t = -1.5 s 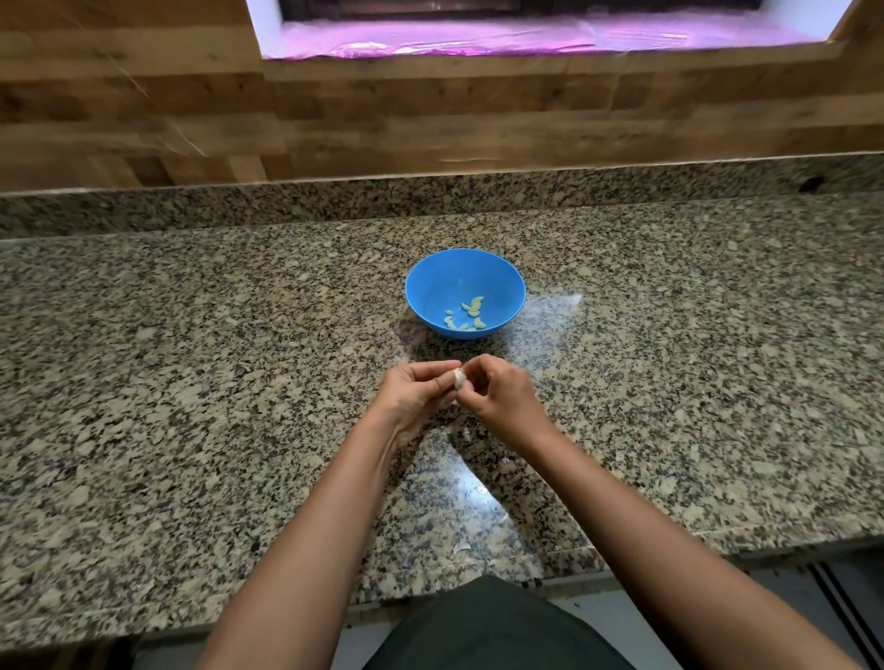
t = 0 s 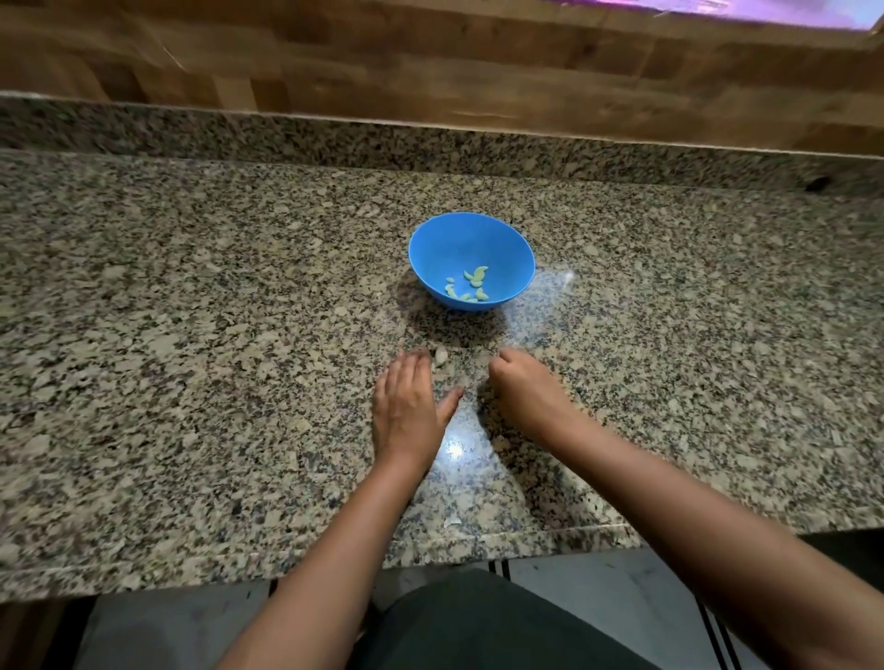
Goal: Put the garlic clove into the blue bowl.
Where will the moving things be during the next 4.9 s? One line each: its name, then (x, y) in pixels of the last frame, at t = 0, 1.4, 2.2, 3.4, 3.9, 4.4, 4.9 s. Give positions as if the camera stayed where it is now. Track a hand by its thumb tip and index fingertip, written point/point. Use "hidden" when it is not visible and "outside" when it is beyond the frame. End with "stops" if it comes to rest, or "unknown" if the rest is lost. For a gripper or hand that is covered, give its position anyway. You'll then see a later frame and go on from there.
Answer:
small garlic clove: hidden (494, 362) (504, 380) (507, 379) (495, 380) (500, 377) (502, 379)
left hand: (460, 383)/(422, 345) (479, 369)/(489, 376) (483, 378)/(489, 377) (502, 373)/(501, 375) (489, 371)/(484, 381) (494, 368)/(489, 379) (492, 368)/(500, 376)
right hand: (496, 371)/(490, 382) (494, 368)/(488, 361) (504, 380)/(504, 376) (516, 379)/(515, 375) (499, 386)/(500, 387) (506, 385)/(503, 384) (509, 382)/(504, 379)

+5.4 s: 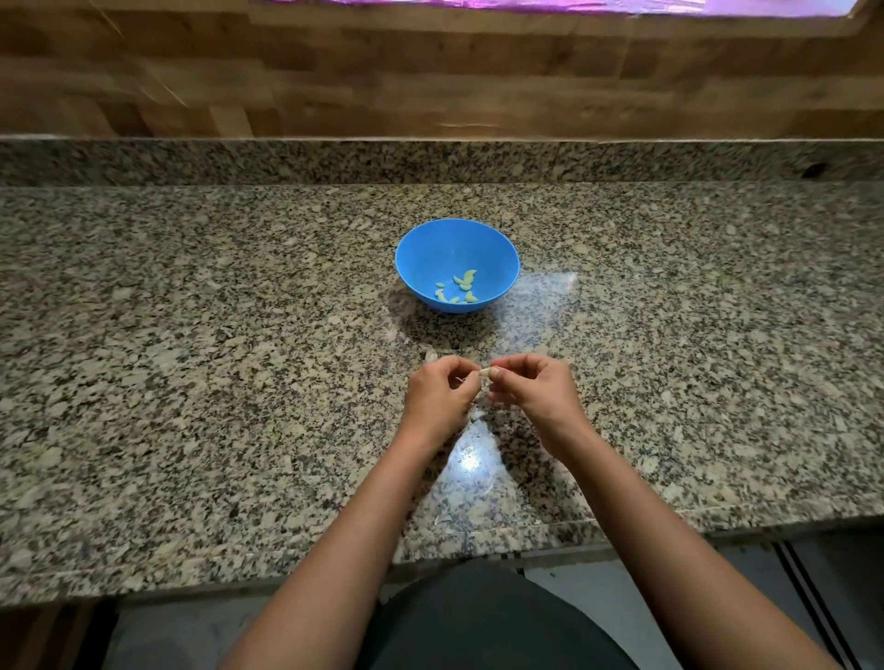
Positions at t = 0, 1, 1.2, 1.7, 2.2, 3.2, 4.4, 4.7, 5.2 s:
left hand: (480, 370)/(479, 372) (462, 367)/(460, 371) (473, 374)/(479, 360) (504, 369)/(500, 368) (474, 379)/(480, 369) (477, 372)/(478, 371) (488, 376)/(486, 371) (477, 384)/(482, 383) (478, 379)/(474, 380)
right hand: (490, 372)/(490, 369) (505, 376)/(504, 371) (508, 373)/(505, 367) (504, 375)/(499, 371) (509, 374)/(503, 367) (500, 376)/(494, 371) (495, 379)/(488, 373) (484, 384)/(480, 378) (487, 379)/(484, 376)

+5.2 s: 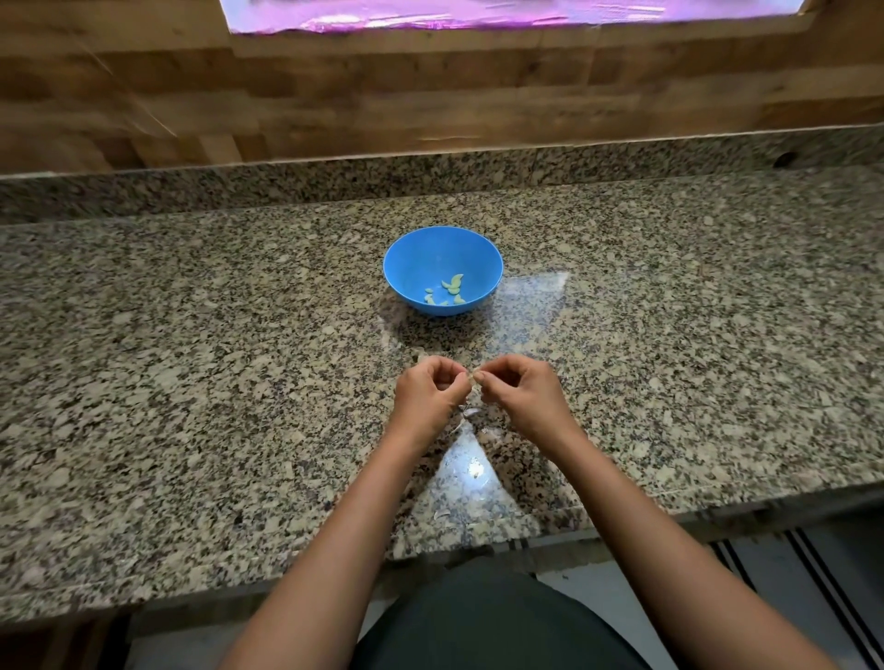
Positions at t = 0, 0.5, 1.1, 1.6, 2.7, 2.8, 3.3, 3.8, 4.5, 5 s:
small garlic clove: (472, 376) (501, 363) (498, 376) (489, 377) (472, 359) (475, 357) (477, 351) stops
left hand: (468, 376)/(465, 377) (477, 388)/(476, 390) (458, 370)/(471, 365) (468, 379)/(460, 370) (468, 346)/(467, 361) (470, 344)/(469, 362) (469, 346)/(471, 366) (482, 354)/(481, 348) (467, 353)/(473, 347) (482, 354)/(476, 354)
right hand: (477, 375)/(474, 373) (500, 367)/(496, 354) (500, 378)/(493, 370) (491, 376)/(486, 372) (475, 360)/(479, 370) (485, 366)/(483, 370) (497, 374)/(484, 373) (479, 355)/(473, 369) (485, 352)/(477, 357) (481, 349)/(475, 354)

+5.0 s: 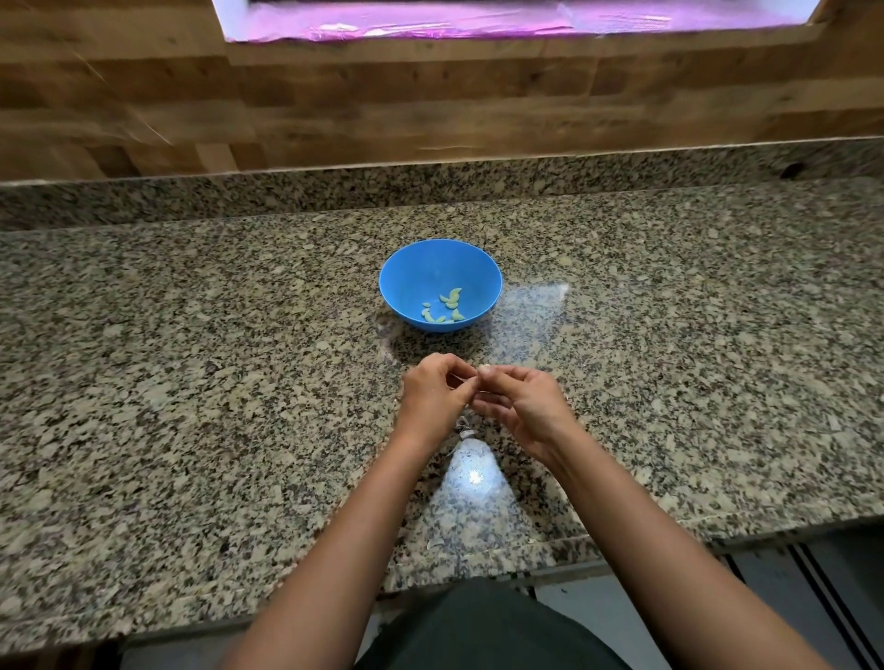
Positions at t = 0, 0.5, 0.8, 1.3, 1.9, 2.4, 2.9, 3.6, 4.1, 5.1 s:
small garlic clove: (481, 373) (487, 364) (476, 367) stops
left hand: (479, 375)/(473, 375) (461, 374)/(461, 371) (473, 366)/(473, 357) (470, 358)/(473, 356) (471, 360)/(474, 357) (470, 357)/(471, 355) (473, 365)/(476, 361) (467, 360)/(472, 351) (471, 365)/(468, 349) (469, 365)/(461, 348)
right hand: (478, 370)/(471, 375) (490, 364)/(486, 368) (477, 373)/(471, 369) (484, 370)/(506, 357) (479, 368)/(502, 353) (477, 367)/(475, 366) (474, 367)/(479, 378) (488, 371)/(483, 373) (478, 370)/(477, 363) (485, 362)/(480, 366)

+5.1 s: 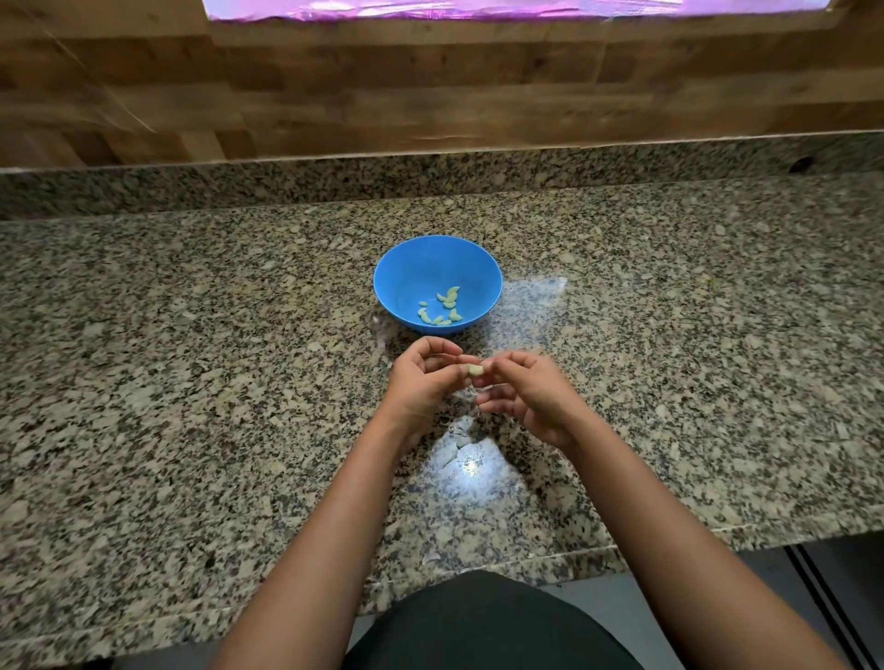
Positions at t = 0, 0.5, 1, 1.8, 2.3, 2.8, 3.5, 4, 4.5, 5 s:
small garlic clove: (474, 369) (471, 368) (474, 366) (480, 368) (486, 374) (508, 346) stops
papery garlic skin pieces: hidden hidden hidden hidden hidden hidden (461, 459) (459, 408) (471, 417) (482, 425)
left hand: (468, 371)/(459, 353) (462, 370)/(453, 359) (480, 373)/(474, 360) (477, 373)/(482, 364) (487, 375)/(482, 366) (471, 383)/(474, 374) (456, 401)/(465, 384) (434, 407)/(442, 388) (421, 408)/(428, 386) (499, 463)/(449, 391)
right hand: (484, 367)/(478, 372) (483, 378)/(481, 374) (478, 372)/(492, 358) (484, 371)/(504, 354) (488, 379)/(508, 358) (513, 345)/(518, 330) (468, 459)/(537, 381) (460, 416)/(476, 366) (429, 395)/(443, 363) (483, 422)/(478, 416)

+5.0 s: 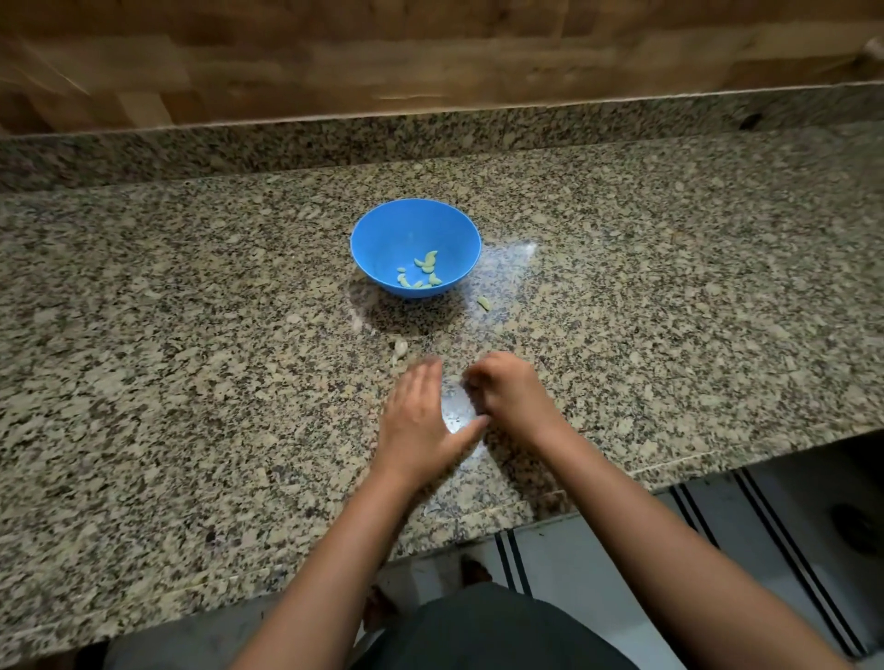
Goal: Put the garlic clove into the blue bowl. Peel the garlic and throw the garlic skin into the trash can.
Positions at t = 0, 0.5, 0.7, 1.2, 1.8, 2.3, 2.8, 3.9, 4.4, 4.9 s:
papery garlic skin pieces: (470, 383) (524, 367) (524, 358) (515, 360) (387, 429) outside outside hidden hidden hidden
left hand: (490, 415)/(436, 352) (520, 367)/(438, 320) (490, 337)/(445, 310) (474, 404)/(477, 389) (353, 443)/(352, 432) outside outside outside outside (41, 550)/(63, 546)
right hand: (471, 380)/(465, 375) (521, 364)/(518, 353) (521, 358)/(518, 346) (513, 359)/(509, 348) (382, 438)/(369, 428) outside outside outside outside (184, 485)/(155, 483)

